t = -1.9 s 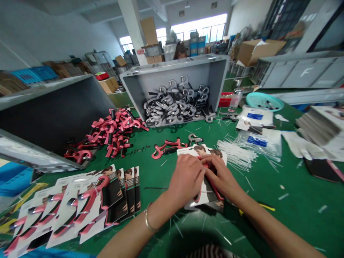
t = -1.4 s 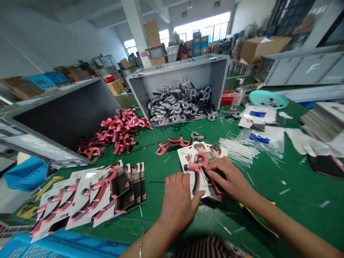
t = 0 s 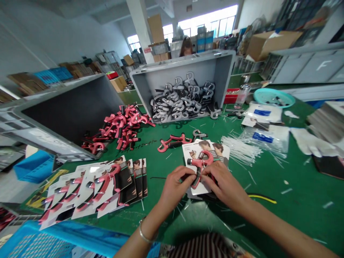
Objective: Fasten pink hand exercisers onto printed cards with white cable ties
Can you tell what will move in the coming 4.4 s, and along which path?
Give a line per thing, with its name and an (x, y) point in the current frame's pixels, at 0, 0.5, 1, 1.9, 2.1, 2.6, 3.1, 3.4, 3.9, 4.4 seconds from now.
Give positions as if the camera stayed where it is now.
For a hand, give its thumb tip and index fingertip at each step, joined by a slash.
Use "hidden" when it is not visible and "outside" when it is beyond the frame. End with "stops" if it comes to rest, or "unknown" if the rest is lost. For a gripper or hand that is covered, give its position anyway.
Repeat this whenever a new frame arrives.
printed card with pink hand exerciser: (201, 168) (202, 167) (202, 165) (201, 162) (200, 162) (188, 168) (202, 159) (205, 156) (203, 156) (187, 144)
yellow-handled cutting pliers: (254, 199) (254, 199) (254, 199) (254, 199) (254, 199) (245, 200) (243, 182) (241, 166) (224, 157) (217, 162)
left hand: (195, 177)/(197, 177) (197, 177)/(199, 178) (199, 179)/(201, 185) (196, 184)/(198, 177) (194, 178)/(194, 172) (170, 168)/(170, 164) (192, 162)/(191, 155) (199, 158)/(195, 153) (198, 158)/(194, 153) (188, 152)/(186, 147)
right hand: (204, 177)/(203, 179) (205, 177)/(205, 179) (203, 180)/(204, 180) (197, 176)/(199, 176) (203, 173)/(202, 176) (248, 208)/(249, 187) unknown

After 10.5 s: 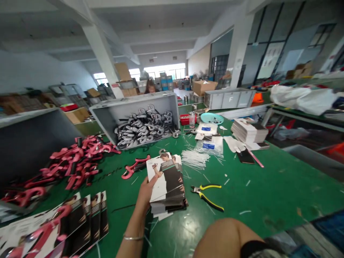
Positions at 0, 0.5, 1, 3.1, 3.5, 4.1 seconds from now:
printed backing card: (163, 178) (165, 178) (160, 172) (148, 187) (145, 185) (143, 184)
white cable tie: hidden hidden (190, 160) (142, 176) (140, 181) hidden
left hand: (160, 174)/(158, 173) (157, 172)/(154, 169) (153, 170)/(149, 165) (143, 187)/(142, 188) (135, 183)/(135, 177) (137, 185)/(139, 182)

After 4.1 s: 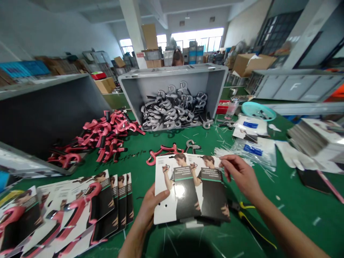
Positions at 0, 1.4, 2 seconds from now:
printed backing card: (176, 188) (193, 191) (191, 193)
white cable tie: hidden (241, 179) (174, 174)
left hand: (171, 190)/(169, 181) (169, 180)/(170, 174) (168, 179)/(171, 176)
right hand: (224, 163)/(220, 161) (242, 176)/(242, 181) (176, 168)/(178, 170)

